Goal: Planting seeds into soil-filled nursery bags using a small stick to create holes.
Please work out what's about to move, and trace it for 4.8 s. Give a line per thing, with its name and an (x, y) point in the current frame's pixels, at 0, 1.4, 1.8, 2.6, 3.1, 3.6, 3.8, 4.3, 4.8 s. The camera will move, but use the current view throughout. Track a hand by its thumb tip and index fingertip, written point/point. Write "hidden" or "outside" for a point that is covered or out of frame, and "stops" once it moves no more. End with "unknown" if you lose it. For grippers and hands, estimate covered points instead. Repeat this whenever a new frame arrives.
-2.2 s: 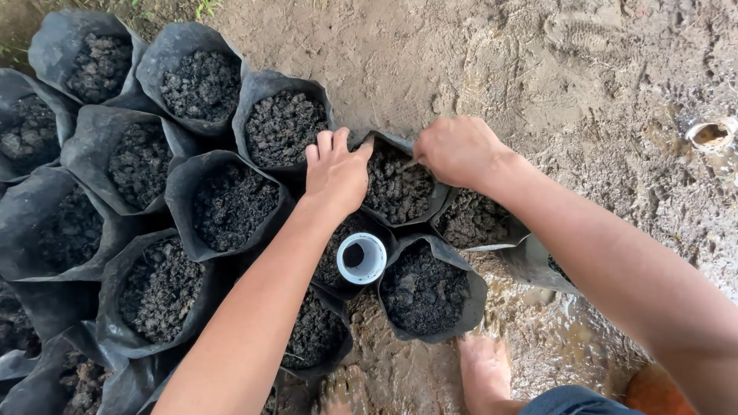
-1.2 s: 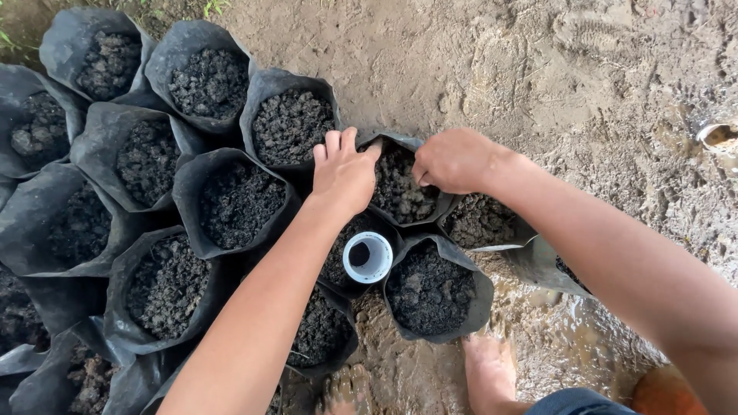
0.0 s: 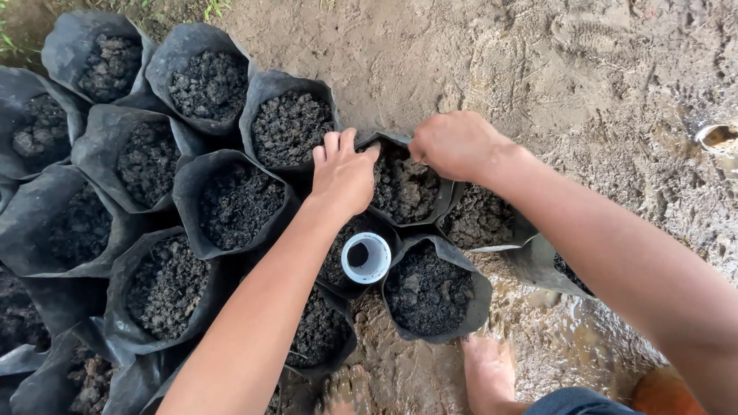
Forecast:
small thin wooden stick: (408, 163) hidden hidden hidden hidden hidden hidden (418, 173) (385, 178)
right hand: (421, 160)/(419, 158) (449, 171)/(442, 169) (455, 166)/(430, 170) (447, 168)/(441, 175) (441, 165)/(420, 169) (443, 164)/(416, 167) (449, 167)/(411, 163) (433, 167)/(433, 166) (397, 169)/(394, 179)

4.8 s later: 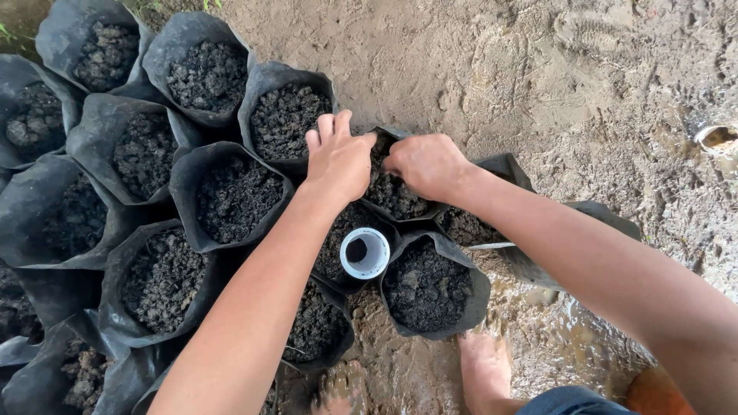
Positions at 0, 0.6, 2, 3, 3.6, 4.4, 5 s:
small thin wooden stick: (385, 173) (406, 164) (414, 169) (409, 171) (416, 166) (417, 162) (422, 160)
left hand: (353, 161)/(372, 141) (371, 167)/(373, 150) (368, 235)/(362, 235) (366, 239)/(361, 246) (360, 236)/(358, 240) (385, 182)/(378, 183) (399, 165)/(395, 167)
right hand: (398, 164)/(394, 174) (425, 159)/(427, 153) (428, 167)/(434, 159) (425, 168)/(432, 161) (434, 163)/(437, 157) (440, 152)/(441, 156) (446, 151)/(446, 156)

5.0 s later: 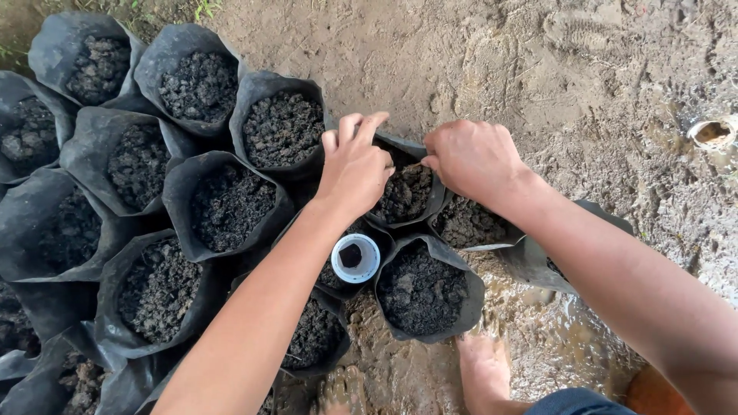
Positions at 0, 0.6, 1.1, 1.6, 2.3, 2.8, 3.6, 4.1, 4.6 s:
small thin wooden stick: (413, 165) (408, 168) (414, 158) (405, 167) (412, 165) (407, 165) (411, 171) (404, 202) (421, 194)
left hand: (390, 170)/(386, 173) (408, 178)/(399, 169) (389, 179)/(379, 178) (395, 180)/(382, 183) (392, 177)/(379, 182) (397, 177)/(388, 179) (388, 179)/(379, 170) (359, 181)/(364, 160) (344, 175)/(356, 156)
right hand: (436, 155)/(437, 161) (422, 165)/(425, 164) (439, 151)/(443, 156) (426, 165)/(427, 171) (437, 158)/(442, 160) (427, 158)/(430, 161) (432, 159)/(427, 160) (419, 196)/(420, 191) (429, 182)/(436, 177)

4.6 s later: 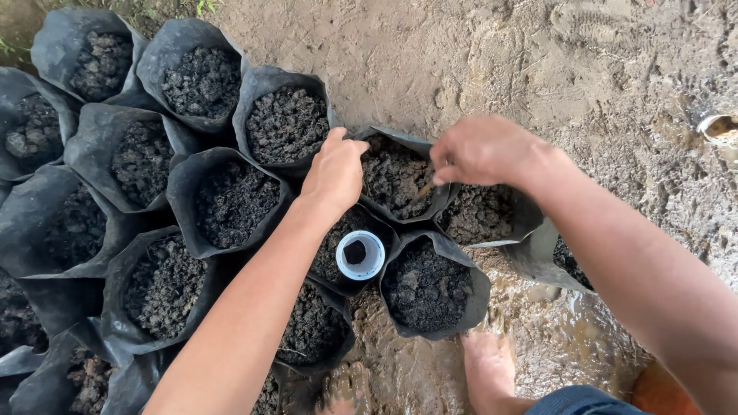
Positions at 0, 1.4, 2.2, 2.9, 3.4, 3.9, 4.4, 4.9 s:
small thin wooden stick: (426, 189) hidden hidden (400, 186) (411, 189) (423, 193) (412, 164) (401, 176)
left hand: (348, 171)/(360, 151) (351, 183)/(355, 174) (348, 174)/(357, 166) (342, 170)/(354, 156) (347, 170)/(358, 155) (345, 173)/(359, 156) (344, 175)/(358, 156) (351, 170)/(353, 161)
right hand: (434, 177)/(441, 172) (392, 186)/(395, 183) (396, 180)/(402, 175) (404, 179)/(410, 178) (397, 182)/(402, 193) (427, 182)/(424, 181) (421, 165)/(419, 165) (414, 177)/(413, 174)

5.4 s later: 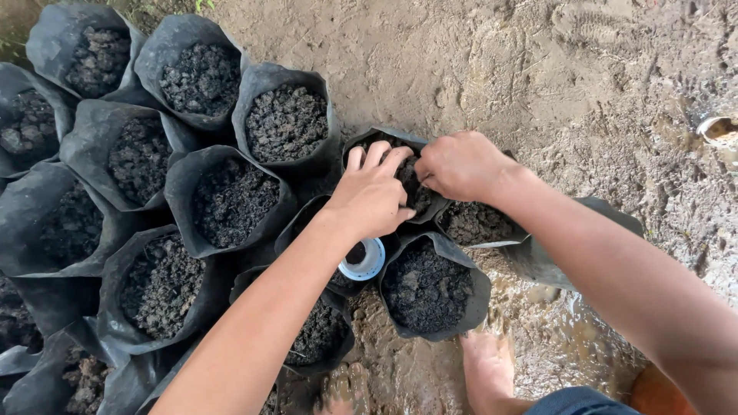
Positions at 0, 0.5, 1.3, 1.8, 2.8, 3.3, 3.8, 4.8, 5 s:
small thin wooden stick: (420, 188) (432, 198) (415, 186) (436, 161) (411, 179) (414, 174) (413, 182) (417, 178) (419, 169)
left hand: (411, 217)/(395, 209) (403, 226)/(397, 216) (377, 183)/(376, 165) (381, 198)/(382, 157) (385, 199)/(385, 155) (385, 199)/(384, 155) (382, 202)/(379, 154) stops
right hand: (425, 184)/(425, 178) (440, 193)/(436, 190) (424, 185)/(425, 182) (453, 162)/(462, 158) (421, 175)/(419, 175) (424, 173)/(421, 171) (423, 178)/(420, 175) (422, 172)/(422, 173) (431, 171)/(426, 174)

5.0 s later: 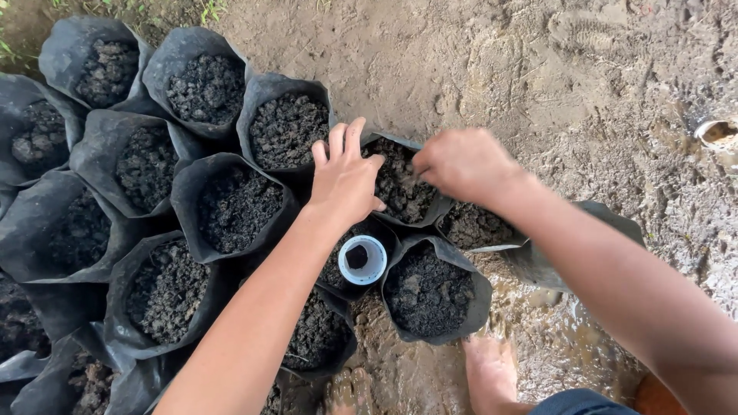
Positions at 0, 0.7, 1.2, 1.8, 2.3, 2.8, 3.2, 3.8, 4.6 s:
left hand: (379, 209)/(377, 163) (384, 209)/(382, 161) (402, 189)/(396, 164) (412, 182)/(405, 170) (399, 186)/(394, 183) (399, 194)/(392, 165) (401, 185)/(391, 187) (399, 183)/(385, 188) (380, 175)/(375, 170)
right hand: (430, 177)/(426, 180) (422, 183)/(424, 185) (426, 172)/(426, 175) (425, 170)/(429, 176) (442, 165)/(454, 174) (444, 164)/(449, 170) (442, 169)/(446, 177) (440, 168)/(444, 178) (432, 159)/(440, 171)

